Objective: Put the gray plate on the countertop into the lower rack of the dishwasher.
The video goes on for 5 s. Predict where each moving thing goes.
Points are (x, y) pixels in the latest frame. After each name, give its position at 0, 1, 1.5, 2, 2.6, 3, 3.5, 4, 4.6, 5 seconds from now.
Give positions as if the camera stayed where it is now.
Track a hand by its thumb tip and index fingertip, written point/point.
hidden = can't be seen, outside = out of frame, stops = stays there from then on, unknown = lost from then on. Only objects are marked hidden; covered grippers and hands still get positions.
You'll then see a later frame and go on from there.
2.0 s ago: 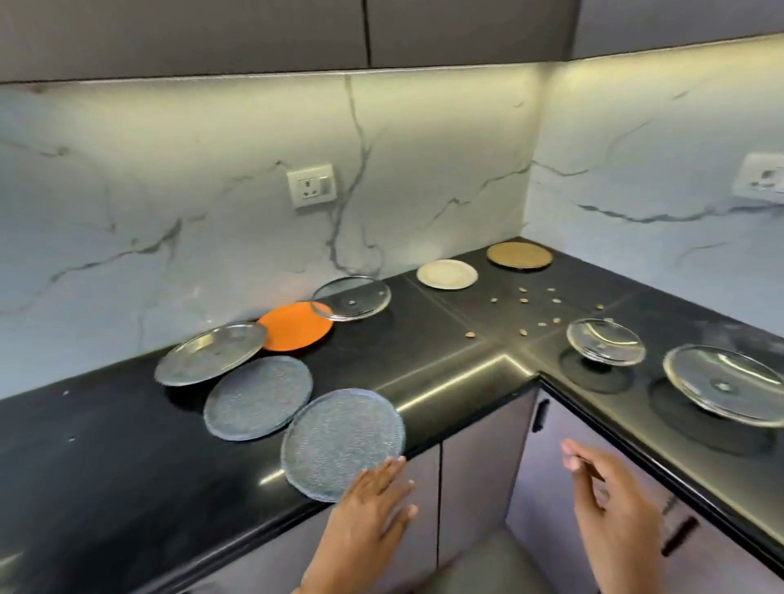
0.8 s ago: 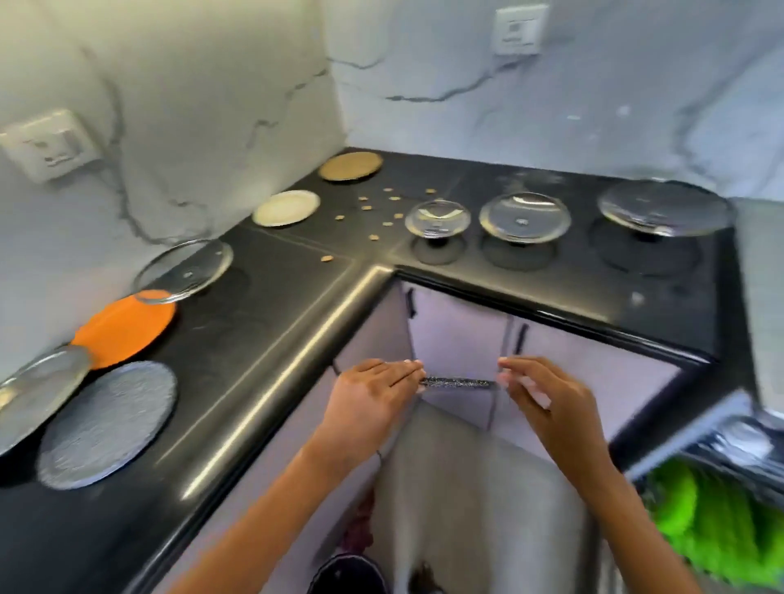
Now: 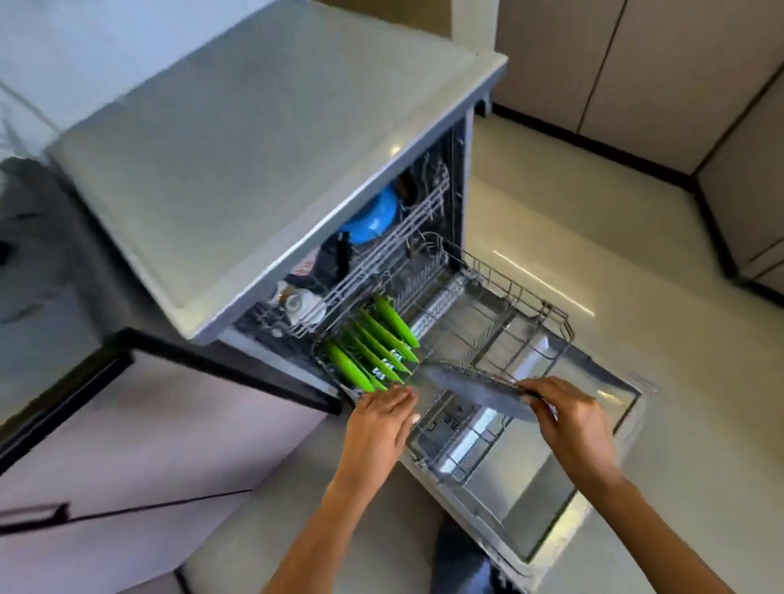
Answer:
gray speckled plate: (478, 388) (433, 301) (408, 298) (400, 307) (403, 316) stops
left hand: (416, 414)/(418, 402) (398, 448)/(395, 428) (399, 444)/(399, 423) (400, 445)/(401, 423) (403, 446)/(397, 443) (349, 447)/(347, 416) unknown
right hand: (530, 402)/(521, 387) (459, 297)/(458, 290) (428, 295)/(423, 288) (419, 307)/(408, 297) (437, 347)/(427, 338) (408, 428)/(389, 428) outside unknown

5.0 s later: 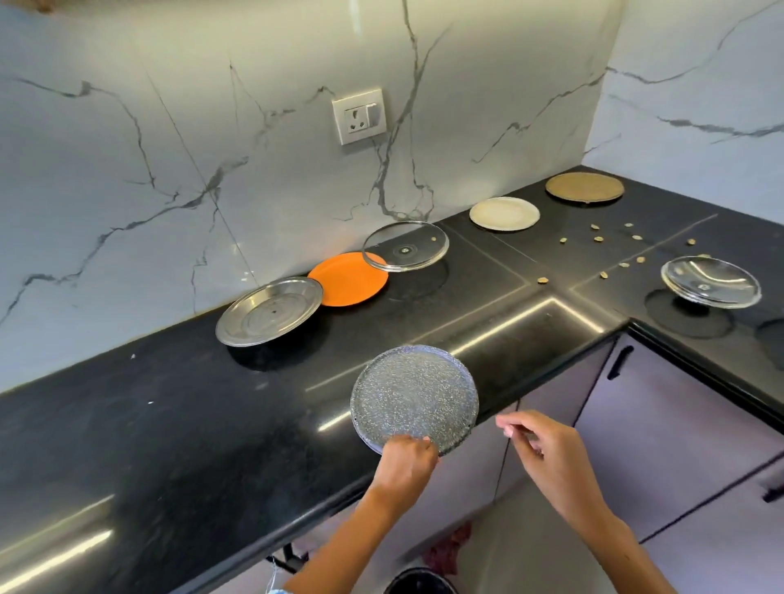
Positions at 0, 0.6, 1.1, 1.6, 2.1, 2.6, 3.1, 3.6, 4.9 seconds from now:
gray speckled plate: (414, 400) outside hidden outside outside outside outside outside outside
left hand: (423, 496)/(418, 482) outside/(740, 592) outside outside outside outside outside outside outside
right hand: (510, 435)/(495, 423) outside unknown

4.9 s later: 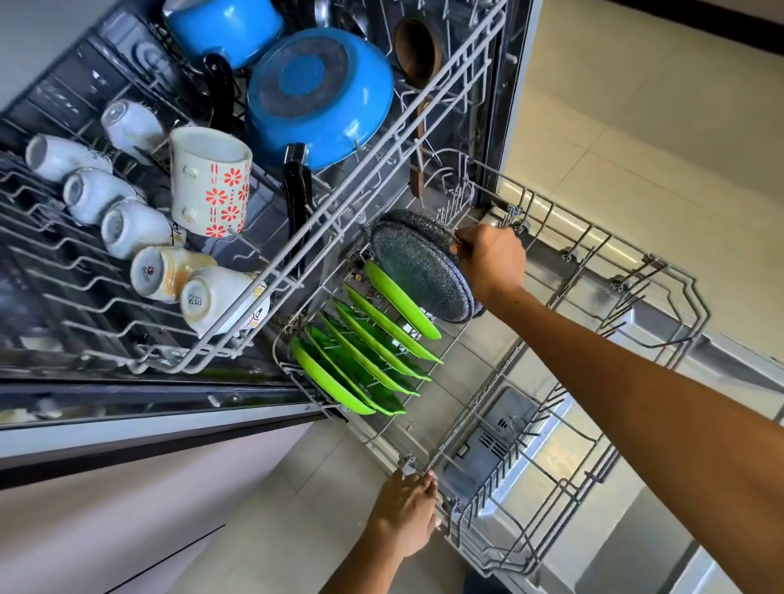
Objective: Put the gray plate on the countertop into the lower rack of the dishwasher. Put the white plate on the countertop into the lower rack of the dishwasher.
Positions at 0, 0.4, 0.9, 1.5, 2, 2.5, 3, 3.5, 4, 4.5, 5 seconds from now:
gray speckled plate: (432, 240) (416, 262) (420, 269) stops
right hand: (464, 239)/(462, 245) (440, 253)/(439, 266) (479, 280)/(460, 278) unknown

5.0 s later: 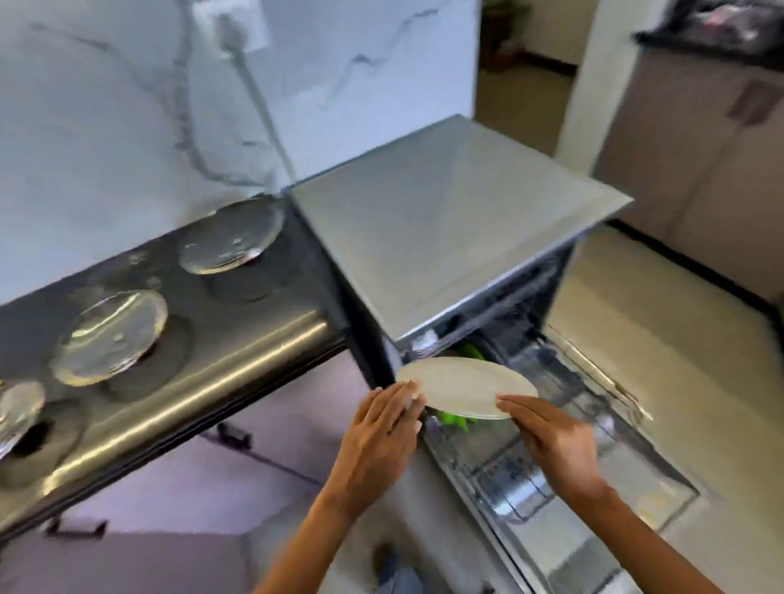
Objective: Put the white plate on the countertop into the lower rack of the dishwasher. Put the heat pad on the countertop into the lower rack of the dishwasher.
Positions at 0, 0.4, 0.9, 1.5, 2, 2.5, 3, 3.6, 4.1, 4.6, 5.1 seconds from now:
white plate: (466, 387) (573, 385) (527, 344) (507, 351) stops
left hand: (416, 417)/(423, 393) (524, 401)/(518, 400) (497, 384)/(507, 361) (503, 371)/(505, 360) (492, 383)/(501, 363) (516, 376)/(515, 372) (218, 432)/(219, 407) outside outside outside outside
right hand: (522, 405)/(502, 400) (595, 426)/(594, 409) (540, 358)/(539, 359) (521, 357)/(518, 358) (531, 367)/(526, 359) (546, 373)/(540, 354) (287, 387)/(273, 362) outside outside outside outside

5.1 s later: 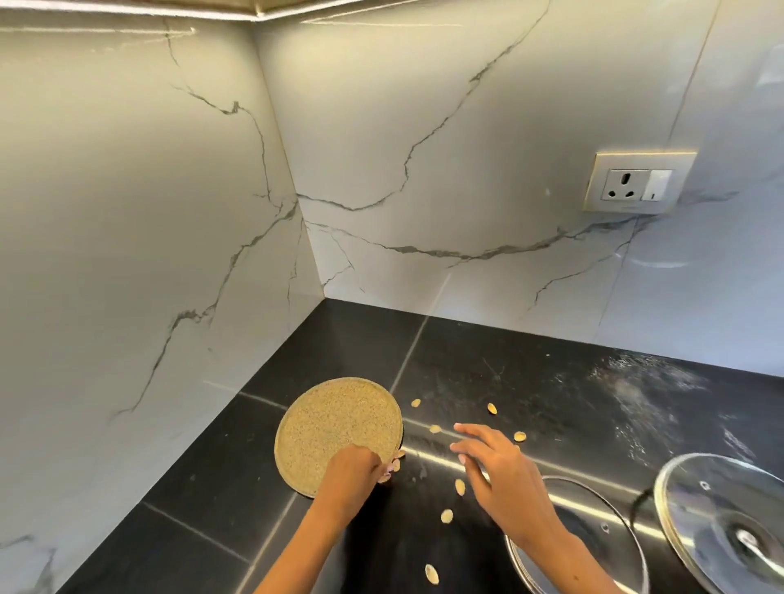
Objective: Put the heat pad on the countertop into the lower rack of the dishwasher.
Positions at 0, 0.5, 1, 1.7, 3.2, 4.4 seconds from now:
round tan heat pad: (338, 436) (333, 472) (417, 551) hidden outside outside
left hand: (385, 456)/(367, 469) (359, 539)/(363, 541) outside/(414, 585) unknown
right hand: (462, 466)/(450, 457) (496, 536)/(479, 526) outside unknown

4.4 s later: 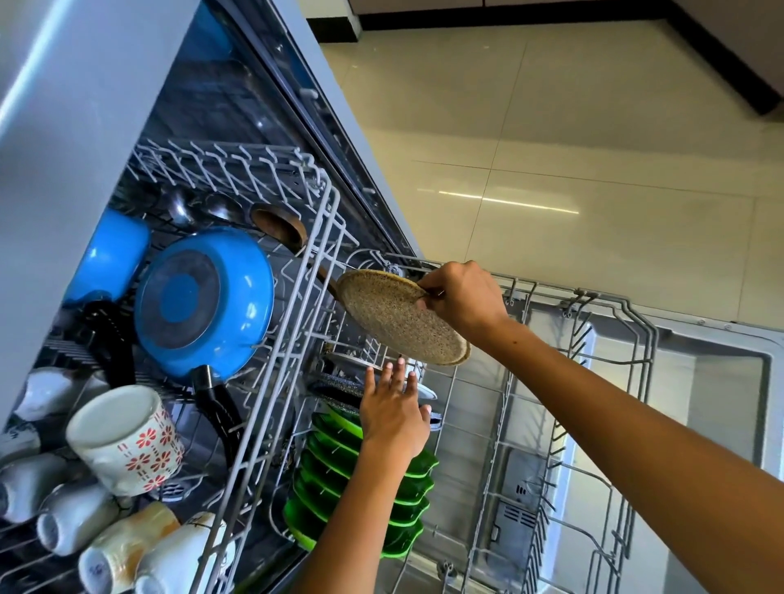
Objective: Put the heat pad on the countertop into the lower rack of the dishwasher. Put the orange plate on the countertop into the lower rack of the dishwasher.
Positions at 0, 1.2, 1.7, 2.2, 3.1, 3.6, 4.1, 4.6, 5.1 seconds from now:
round tan heat pad: (402, 316) (398, 335) (395, 344) stops
left hand: (429, 396)/(414, 358) (423, 396)/(412, 358) (428, 395)/(413, 357) (436, 563)/(425, 509) unknown
right hand: (419, 296)/(419, 290) (421, 316)/(420, 316) (447, 334)/(431, 321) (505, 486)/(482, 461) unknown

